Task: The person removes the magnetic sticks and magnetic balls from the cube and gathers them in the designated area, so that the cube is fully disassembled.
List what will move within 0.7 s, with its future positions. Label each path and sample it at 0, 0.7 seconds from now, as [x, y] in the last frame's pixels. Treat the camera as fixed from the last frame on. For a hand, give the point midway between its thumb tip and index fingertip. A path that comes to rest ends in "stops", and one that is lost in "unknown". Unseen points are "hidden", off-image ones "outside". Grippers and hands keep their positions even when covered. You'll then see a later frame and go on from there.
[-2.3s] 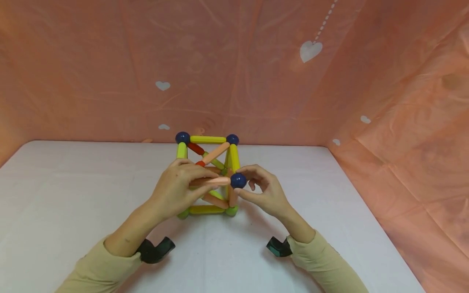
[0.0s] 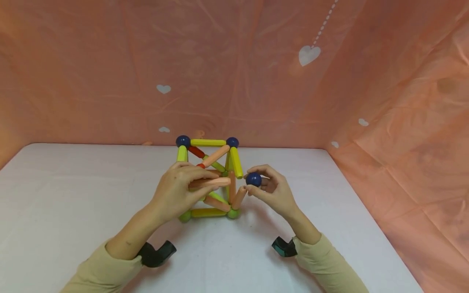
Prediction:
dark blue magnetic ball: [254, 180] [262, 157]
right hand: [245, 181] [256, 155]

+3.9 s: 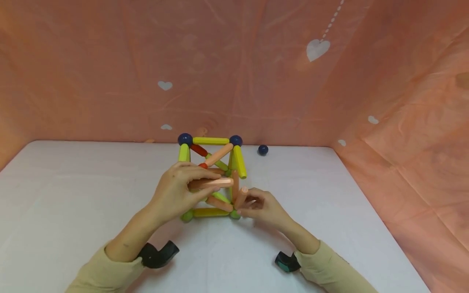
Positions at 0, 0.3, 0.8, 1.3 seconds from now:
long peach magnetic stick: [241, 199] [242, 198] [250, 195] [267, 182]
right hand: [234, 207] [234, 207] [239, 205] [256, 189]

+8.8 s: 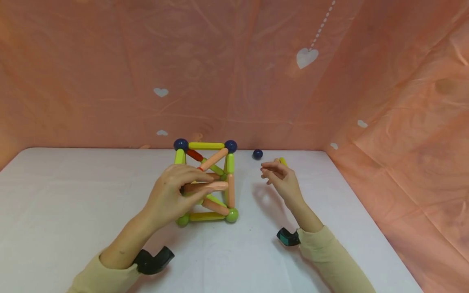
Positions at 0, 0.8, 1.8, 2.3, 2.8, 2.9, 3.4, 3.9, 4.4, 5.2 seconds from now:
long peach magnetic stick: [207, 187] [206, 188] [206, 188] [206, 191] [241, 177] [247, 175] [279, 164] [292, 163] [294, 164] [289, 166]
left hand: [211, 188] [181, 187] [176, 190] stops
right hand: [260, 168] [243, 172] [214, 187] [216, 190] [245, 179] [251, 178] [281, 167] [295, 165] [295, 165] [290, 167]

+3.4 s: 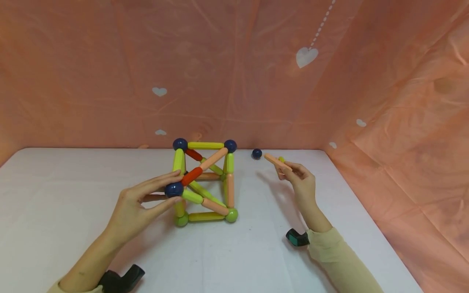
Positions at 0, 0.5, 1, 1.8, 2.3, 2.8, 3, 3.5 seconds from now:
long peach magnetic stick: [278, 164] [292, 162] [293, 163] [289, 166] stops
right hand: [281, 166] [294, 164] [294, 164] [289, 167] [289, 167] [273, 161] [263, 163] [232, 175]

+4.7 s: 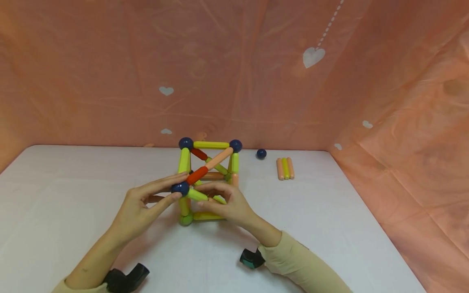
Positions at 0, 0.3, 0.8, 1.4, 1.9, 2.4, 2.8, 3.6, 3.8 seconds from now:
short lime green magnetic stick: [198, 195] [199, 195] [204, 196] [243, 179] [258, 174] [260, 178] stops
right hand: [194, 196] [195, 196] [200, 196] [240, 180] [255, 175] [259, 177] [260, 175] [236, 196] [231, 203]

